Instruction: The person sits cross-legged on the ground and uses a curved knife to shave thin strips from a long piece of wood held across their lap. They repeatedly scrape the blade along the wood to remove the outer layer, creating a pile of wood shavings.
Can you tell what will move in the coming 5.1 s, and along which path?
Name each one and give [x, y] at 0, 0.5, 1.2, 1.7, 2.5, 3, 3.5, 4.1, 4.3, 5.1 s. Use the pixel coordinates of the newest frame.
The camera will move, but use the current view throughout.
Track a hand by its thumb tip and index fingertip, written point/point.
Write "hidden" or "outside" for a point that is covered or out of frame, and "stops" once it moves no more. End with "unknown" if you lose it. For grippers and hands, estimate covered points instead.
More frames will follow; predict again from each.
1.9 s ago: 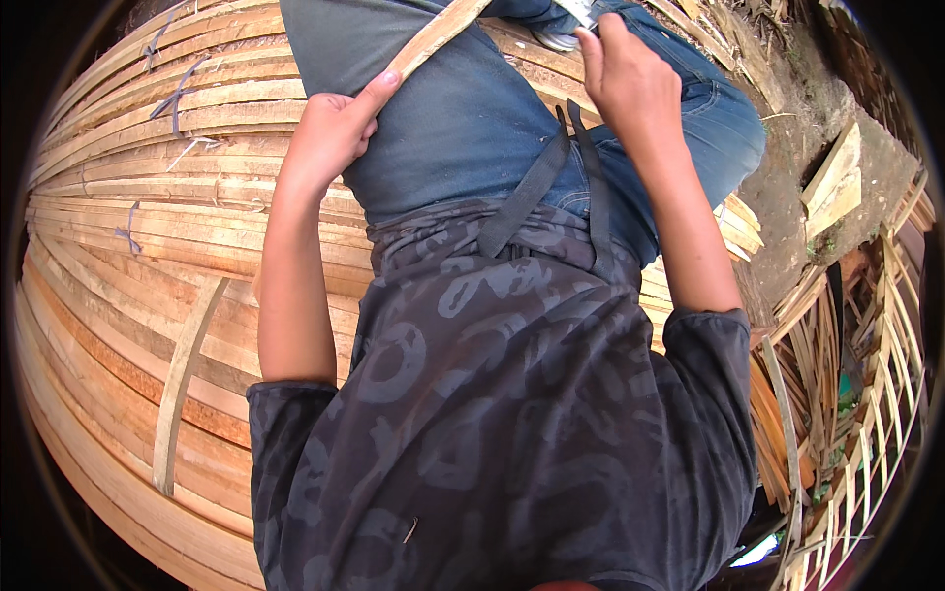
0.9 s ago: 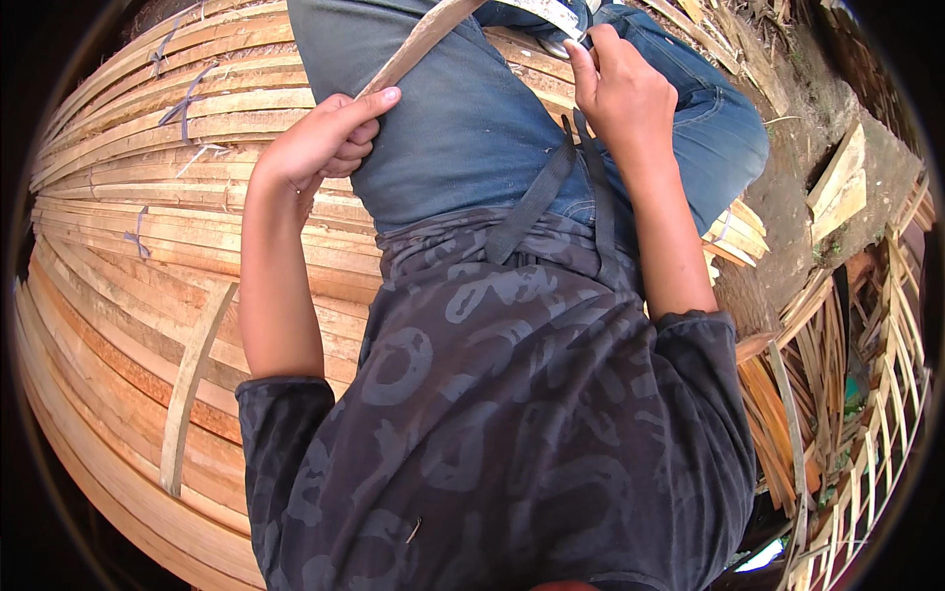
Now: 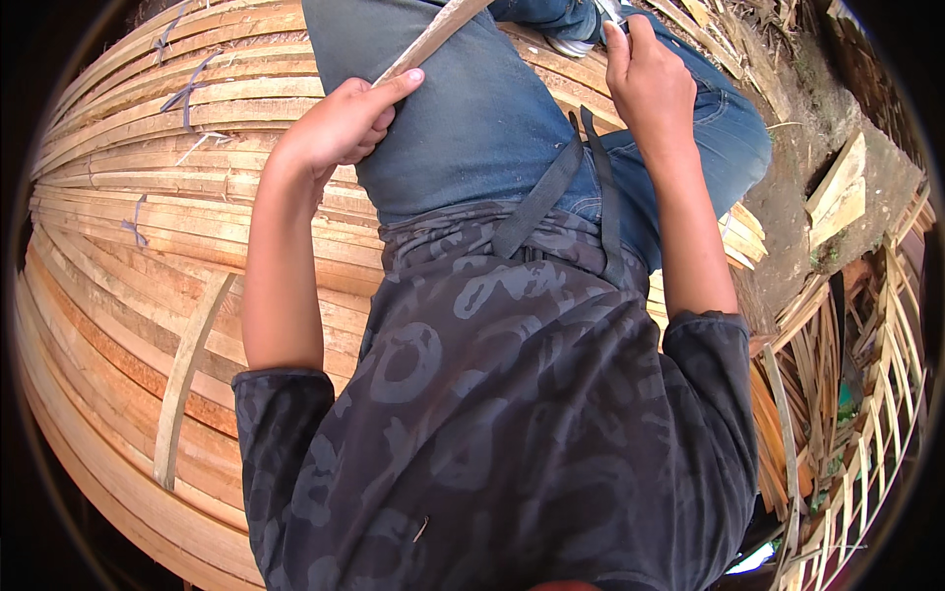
long thin wooden strip: [464, 10] [469, 13] outside outside outside outside outside outside outside outside
curved knife: [611, 16] [531, 11] outside outside [546, 2] outside [598, 14] [636, 0] outside outside
right hand: [600, 30]/[622, 40] [560, 29]/[586, 32] [603, 4]/[625, 15] [612, 11]/[631, 23] [579, 17]/[604, 22] [638, 12]/[655, 32] [606, 40]/[628, 45] [643, 28]/[656, 41] [631, 6]/[650, 24] outside/[585, 18]

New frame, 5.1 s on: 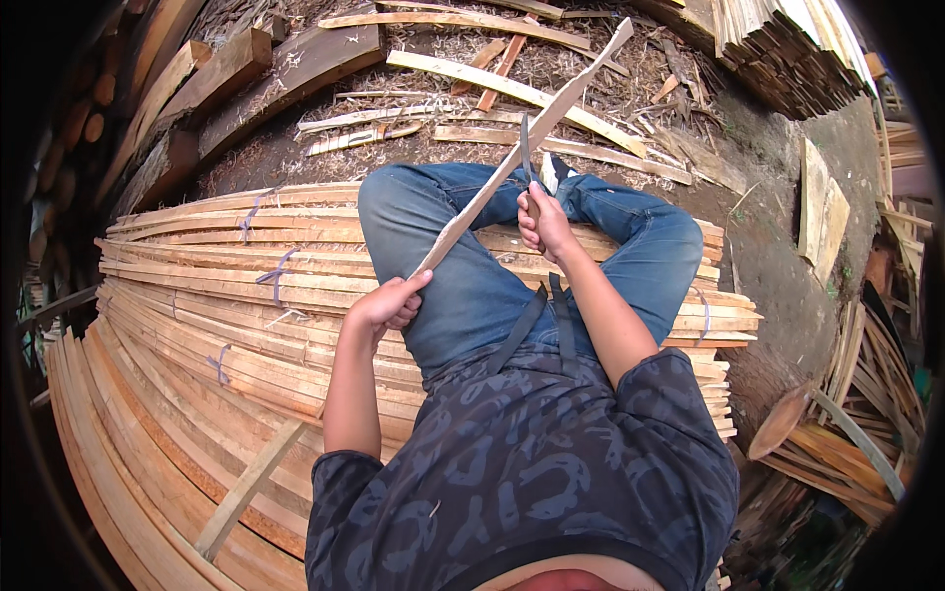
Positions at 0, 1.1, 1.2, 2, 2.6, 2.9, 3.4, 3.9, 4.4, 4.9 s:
curved knife: [527, 165] [612, 139] [603, 140] [542, 186] [565, 154] [524, 200] [519, 207] [536, 171] [556, 164] [544, 167]
right hand: [530, 184]/[525, 208] [606, 159]/[613, 169] [600, 165]/[609, 172] [544, 209]/[559, 210] [563, 187]/[572, 186] [546, 208]/[560, 205] [524, 231]/[541, 225] [532, 203]/[551, 202] [560, 183]/[578, 188] [548, 189]/[565, 195]

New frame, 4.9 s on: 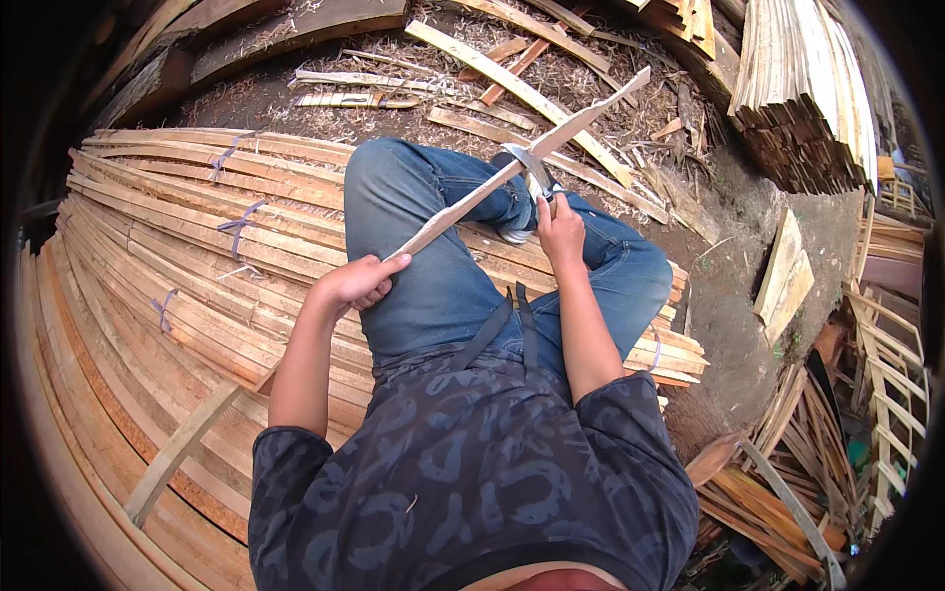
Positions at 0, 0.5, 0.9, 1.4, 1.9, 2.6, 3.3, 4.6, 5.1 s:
long thin wooden strip: [477, 195] [475, 197] [475, 198] [479, 199] [477, 198] [475, 203] [478, 216] stops
curved knife: [540, 177] [516, 203] [559, 194] [557, 175] [584, 168] [559, 220] [566, 224] [675, 214] [604, 206]
left hand: [409, 256]/[373, 280] [408, 257]/[370, 281] [407, 258]/[368, 281] [408, 257]/[373, 278] [405, 258]/[367, 281] [381, 284]/[358, 311] [369, 282]/[351, 309] [375, 278]/[354, 304] [376, 277]/[354, 303]
right hand: [539, 199]/[553, 209] [526, 216]/[541, 219] [562, 211]/[572, 213] [554, 196]/[566, 203] [578, 195]/[582, 203] [551, 249]/[557, 243] [576, 250]/[586, 241] [668, 242]/[671, 251] [606, 232]/[621, 240]

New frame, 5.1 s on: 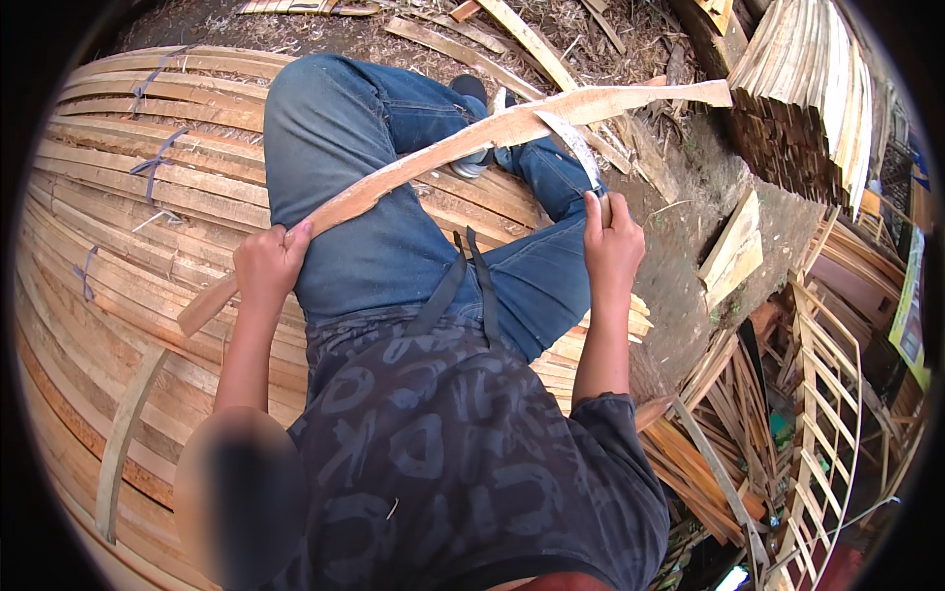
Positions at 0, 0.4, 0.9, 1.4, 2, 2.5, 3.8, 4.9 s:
long thin wooden strip: [440, 152] [437, 157] [432, 161] [461, 165] [463, 190] [543, 124] [532, 124] [545, 112]
curved knife: [588, 163] [582, 152] [600, 148] [760, 227] [692, 176] [563, 170] [595, 142] [537, 142]
left hand: [307, 223]/[281, 252] [313, 219]/[286, 250] [330, 219]/[298, 247] [341, 220]/[314, 247] [322, 231]/[287, 254] [406, 194]/[373, 224] [432, 203]/[414, 239] [450, 199]/[436, 224]
right hand: [585, 194]/[599, 204] [585, 185]/[601, 200] [592, 184]/[611, 204] [741, 251]/[729, 262] [654, 212]/[646, 213] [568, 194]/[583, 204] [596, 165]/[616, 178] [551, 164]/[563, 174]

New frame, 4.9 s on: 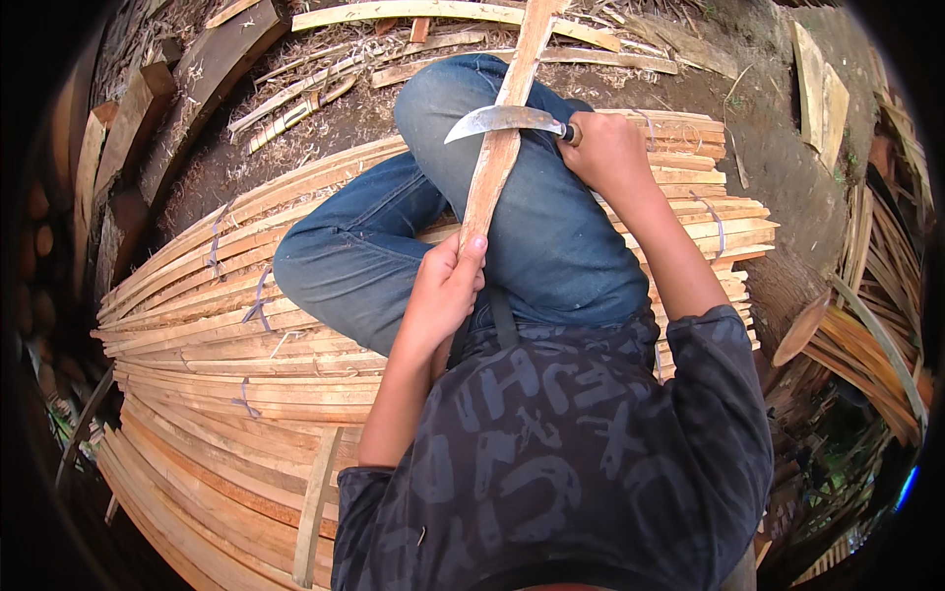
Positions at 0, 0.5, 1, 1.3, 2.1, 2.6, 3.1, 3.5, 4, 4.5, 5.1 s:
long thin wooden strip: [512, 100] [493, 88] [497, 81] [503, 75] [500, 102] [498, 98] [497, 80] [505, 72] [503, 81] [498, 74] [489, 73]
curved knife: [539, 121] [549, 56] [512, 104] [523, 98] [556, 79] [594, 54] [545, 92] [540, 83] [557, 54] [548, 96] [535, 57]
left hand: [479, 234]/[483, 259] [476, 216]/[481, 238] [474, 214]/[480, 241] [473, 216]/[478, 241] [465, 249]/[466, 275] [465, 251]/[471, 274] [469, 232]/[471, 259] [474, 232]/[481, 251] [476, 225]/[483, 237] [470, 222]/[475, 247] [470, 218]/[476, 237]
right hand: [565, 134]/[584, 136] [569, 77]/[584, 72] [531, 102]/[548, 111] [541, 100]/[552, 111] [571, 98]/[582, 97] [597, 81]/[611, 95] [560, 103]/[572, 112] [567, 104]/[578, 105] [584, 68]/[598, 66] [570, 106]/[583, 111] [604, 43]/[613, 46]

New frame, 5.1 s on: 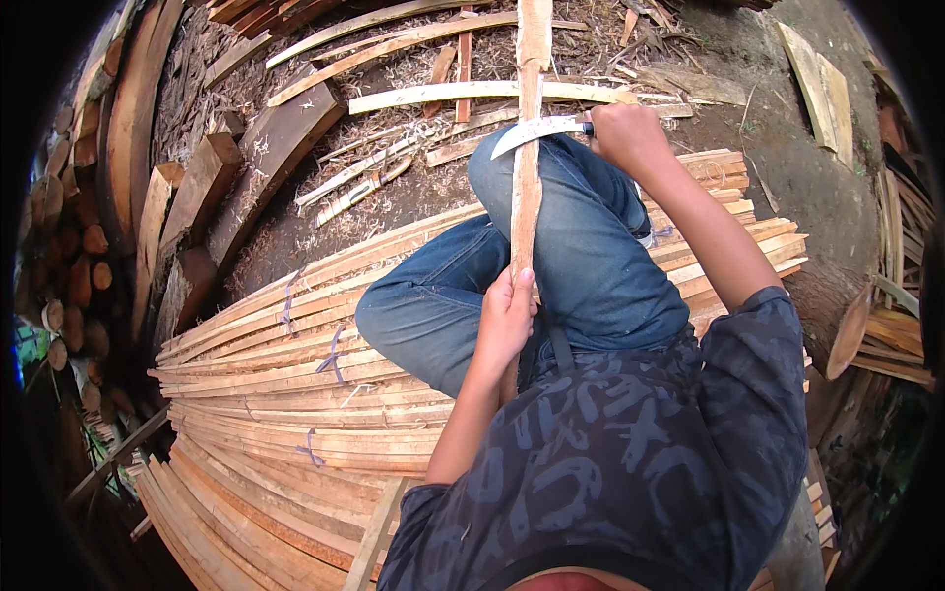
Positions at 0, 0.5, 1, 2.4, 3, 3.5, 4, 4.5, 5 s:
long thin wooden strip: [527, 143] [535, 141] [531, 148] [520, 140] [527, 142] [526, 148] [525, 153] [531, 166] [540, 164]
curved knife: [563, 124] [595, 150] [566, 131] [544, 148] [568, 73] [543, 137] [546, 153] [561, 171] [649, 57]
left hand: [527, 265]/[534, 282] [519, 263]/[524, 297] [534, 268]/[530, 303] [525, 262]/[530, 291] [530, 264]/[532, 294] unknown
right hand: [614, 101]/[622, 102] [600, 165]/[610, 174] [595, 148]/[606, 144] [580, 143]/[587, 139] [601, 85]/[604, 83] [590, 122]/[591, 122] [568, 183]/[579, 168] [597, 199]/[609, 197] [630, 101]/[643, 103]

